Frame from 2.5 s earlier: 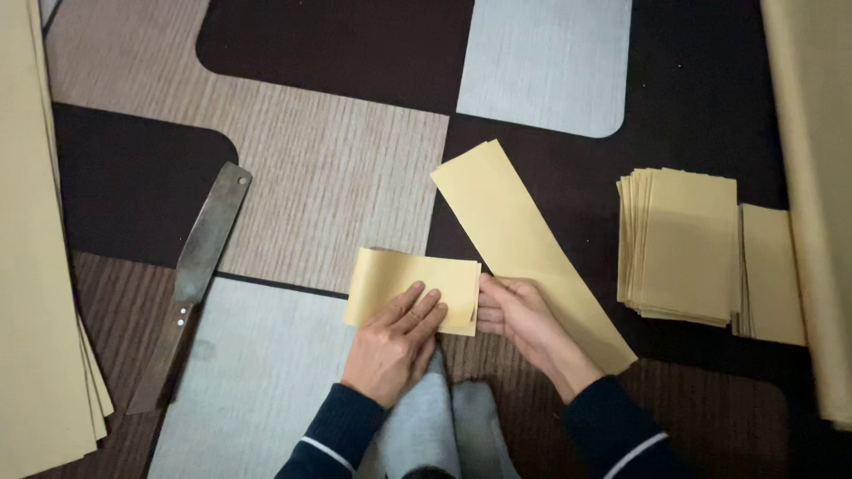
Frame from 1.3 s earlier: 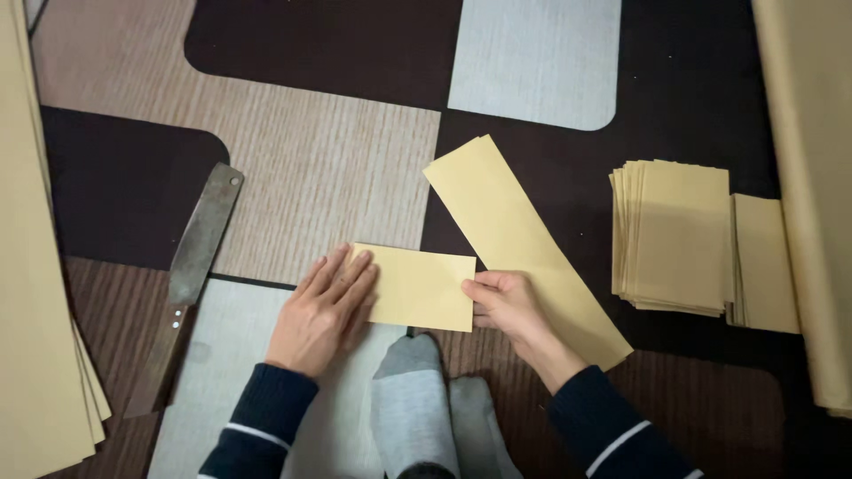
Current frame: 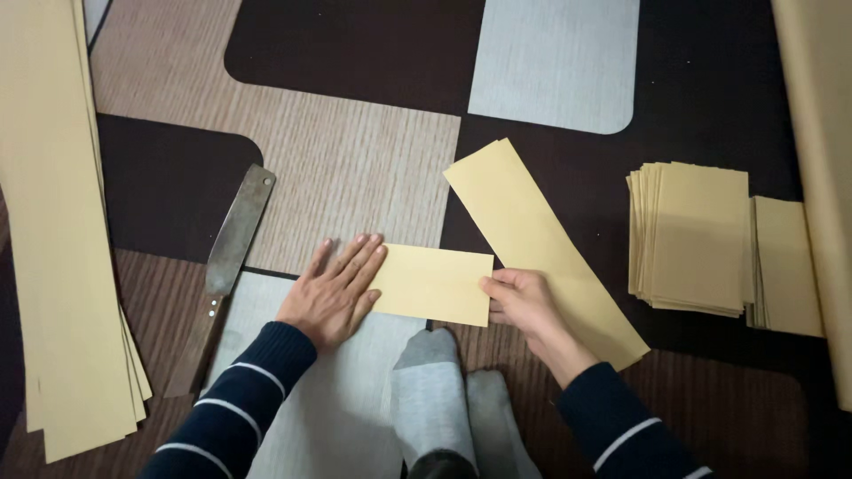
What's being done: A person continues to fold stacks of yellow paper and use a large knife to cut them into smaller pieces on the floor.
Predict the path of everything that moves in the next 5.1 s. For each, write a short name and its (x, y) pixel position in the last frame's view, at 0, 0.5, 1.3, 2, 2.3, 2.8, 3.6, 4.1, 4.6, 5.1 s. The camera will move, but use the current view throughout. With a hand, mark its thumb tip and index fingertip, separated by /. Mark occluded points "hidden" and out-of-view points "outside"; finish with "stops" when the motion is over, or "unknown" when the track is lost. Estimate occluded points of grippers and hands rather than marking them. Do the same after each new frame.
large knife with wooden handle: (225, 271) (225, 271) (225, 271) (308, 280) (357, 298) (370, 293) (378, 288) (392, 282) (210, 268) (206, 294)
folded yellow paper: (429, 285) (442, 278) (481, 319) (540, 276) (547, 276) (515, 291) (531, 298) (524, 317) (694, 248) (696, 235)
left hand: (379, 293)/(386, 249) (402, 260)/(394, 243) (379, 283)/(400, 266) (282, 338)/(259, 304) (319, 345)/(301, 306) (346, 333)/(330, 298) (355, 327)/(336, 292) (375, 321)/(353, 283) (206, 307)/(190, 301) (326, 305)/(304, 266)
right hand: (478, 279)/(477, 281) (498, 287)/(495, 287) (490, 323)/(482, 327) (550, 280)/(528, 289) (559, 275)/(536, 281) (532, 290)/(518, 298) (543, 295)/(532, 300) (530, 316)/(523, 326) (698, 254)/(696, 254) (737, 236)/(794, 221)

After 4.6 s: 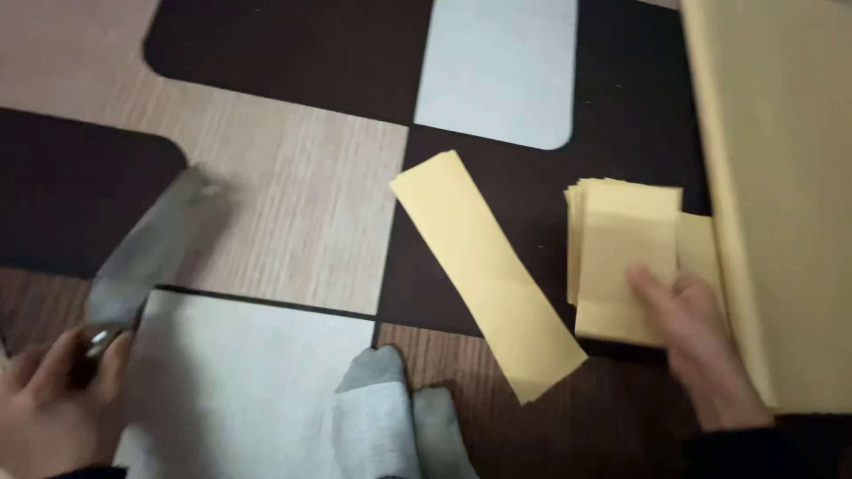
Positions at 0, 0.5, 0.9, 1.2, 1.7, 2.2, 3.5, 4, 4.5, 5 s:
large knife with wooden handle: (122, 290) (116, 323) stops
yellow paper strip: (486, 273) (486, 273) (487, 272) (486, 274) (477, 282) (384, 266) (319, 293) (374, 290) (388, 299) (387, 299)
left hand: (116, 335)/(96, 329) (264, 327)/(238, 285) (477, 310)/(482, 293) (473, 310)/(478, 294) (433, 281)/(427, 290) (335, 267)/(336, 258) (229, 304)/(233, 319) (331, 313)/(336, 270) (415, 345)/(436, 316) (409, 340)/(431, 314)
right hand: (632, 268)/(629, 268) (663, 250)/(709, 237) (565, 359)/(590, 342) (546, 356)/(571, 351) (550, 356)/(543, 352) (511, 320)/(503, 314) (447, 308)/(444, 306) (437, 303)/(437, 301) (437, 306)/(431, 302) (449, 297)/(435, 307)

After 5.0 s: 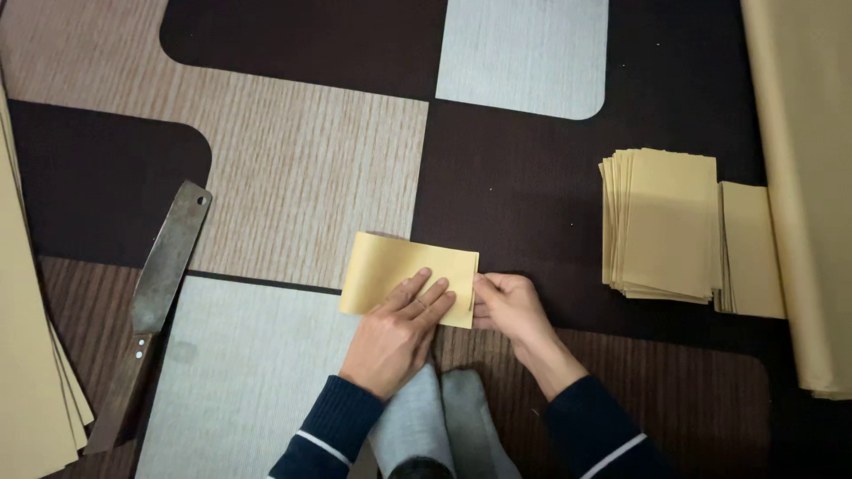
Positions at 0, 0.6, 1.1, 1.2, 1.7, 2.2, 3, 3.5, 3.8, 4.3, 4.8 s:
large knife with wooden handle: (152, 309) (152, 309) (152, 309) (152, 309) (152, 309) (152, 309) (152, 309) (152, 309) (154, 305) (314, 313) (330, 309)
yellow paper strip: (410, 281) (411, 281) (410, 282) (414, 283) (410, 283) (410, 282) (432, 277) (472, 317) (492, 306) (525, 292) (509, 298)
left hand: (432, 322)/(454, 296) (434, 322)/(454, 297) (419, 314)/(431, 276) (367, 293)/(378, 255) (353, 294)/(360, 259) (349, 299)/(361, 258) (375, 256)/(378, 282) (337, 298)/(333, 285) (155, 365)/(118, 355) (264, 374)/(243, 337) (282, 369)/(265, 334)
right hand: (473, 278)/(458, 287) (474, 274)/(458, 288) (460, 282)/(455, 289) (459, 282)/(462, 287) (461, 281)/(463, 286) (462, 281)/(463, 284) (495, 299)/(485, 298) (485, 320)/(473, 322) (497, 302)/(477, 308) (536, 289)/(514, 295) (521, 295)/(504, 303)

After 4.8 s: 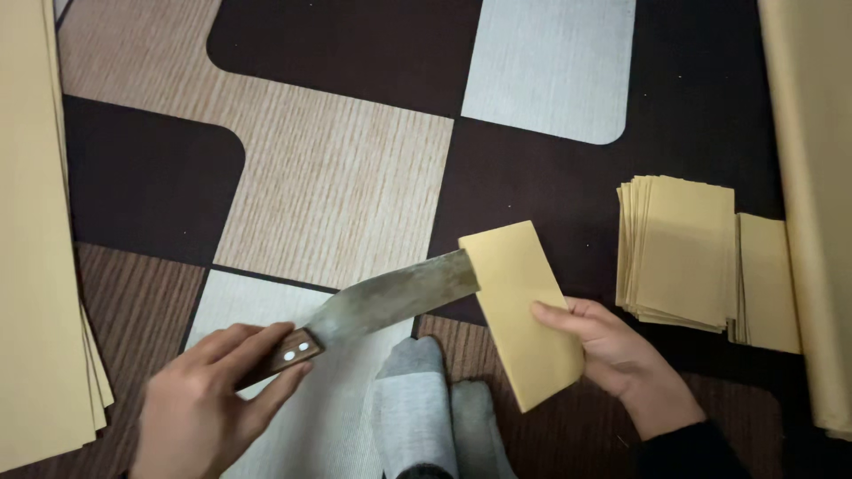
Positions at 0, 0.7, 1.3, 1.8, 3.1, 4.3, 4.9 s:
large knife with wooden handle: (353, 309) (365, 308) (385, 297) (259, 214) (196, 329) stops
yellow paper strip: (523, 313) (535, 320) (527, 323) (537, 348) hidden (691, 250) (691, 250)
long yellow paper strip: hidden hidden hidden hidden (9, 194) (237, 206) (349, 263)
left hand: (305, 363)/(291, 328) (328, 350)/(315, 314) (350, 337)/(335, 299) (236, 273)/(225, 251) (100, 415)/(54, 394) (432, 281)/(435, 290) (323, 279)/(345, 272)
right hand: (535, 311)/(517, 317) (545, 322)/(533, 328) (536, 324)/(524, 329) (544, 346)/(531, 353) unknown

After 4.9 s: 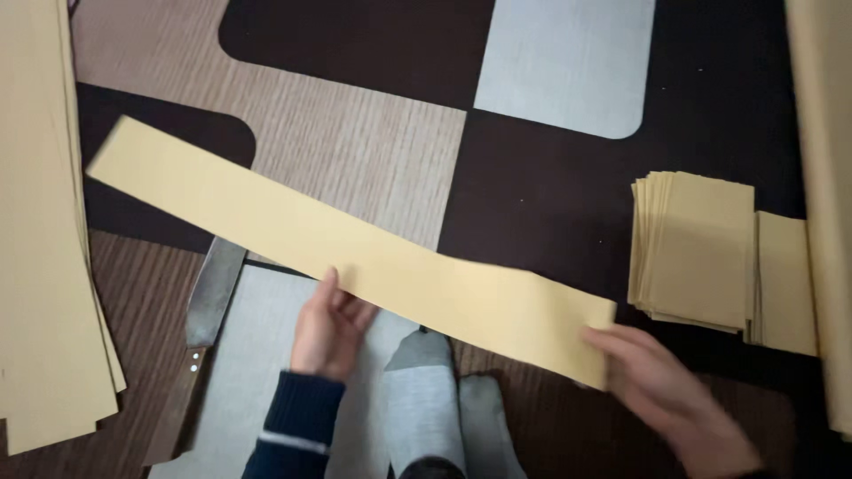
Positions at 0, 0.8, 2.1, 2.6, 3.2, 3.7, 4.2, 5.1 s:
long yellow paper strip: (357, 255) (434, 262) (426, 257) (425, 258) (466, 279) (465, 280) (470, 273) (511, 293)
left hand: (331, 271)/(352, 264) (423, 299)/(453, 274) (400, 292)/(430, 264) (365, 273)/(387, 237) (343, 291)/(349, 246) (333, 265)/(347, 230) (344, 258)/(356, 207) (436, 232)/(430, 227)
right hand: (582, 335)/(563, 331) (532, 294)/(524, 292) (537, 287)/(526, 287) (536, 286)/(528, 287) (572, 299)/(564, 301) (575, 298)/(566, 299) (578, 304)/(564, 299) (540, 284)/(573, 217)

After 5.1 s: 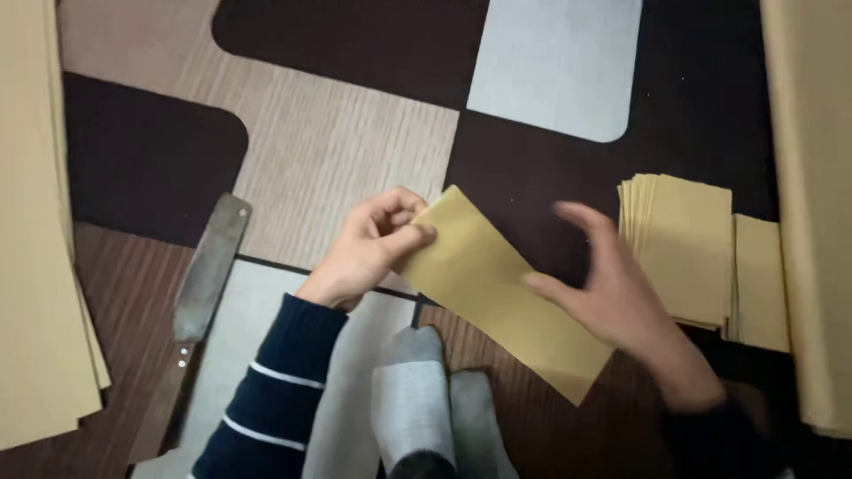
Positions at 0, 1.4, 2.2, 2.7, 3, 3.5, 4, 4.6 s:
large knife with wooden handle: (194, 317) (358, 267) (406, 220) (395, 223) (389, 229) (398, 230) (231, 207) (223, 226)
long yellow paper strip: (503, 290) (557, 285) (535, 287) (534, 289) (531, 291) (514, 293) (528, 293) (493, 280)
left hand: (430, 229)/(424, 224) (329, 314)/(314, 275) (381, 260)/(371, 231) (365, 263)/(357, 233) (357, 272)/(351, 241) (371, 266)/(365, 235) (228, 241)/(202, 228) (403, 227)/(409, 247)
right hand: (531, 281)/(563, 217) (574, 231)/(548, 224) (537, 237)/(525, 227) (535, 241)/(525, 235) (531, 247)/(522, 240) (521, 259)/(510, 245) (527, 254)/(513, 248) (487, 220)/(489, 210)

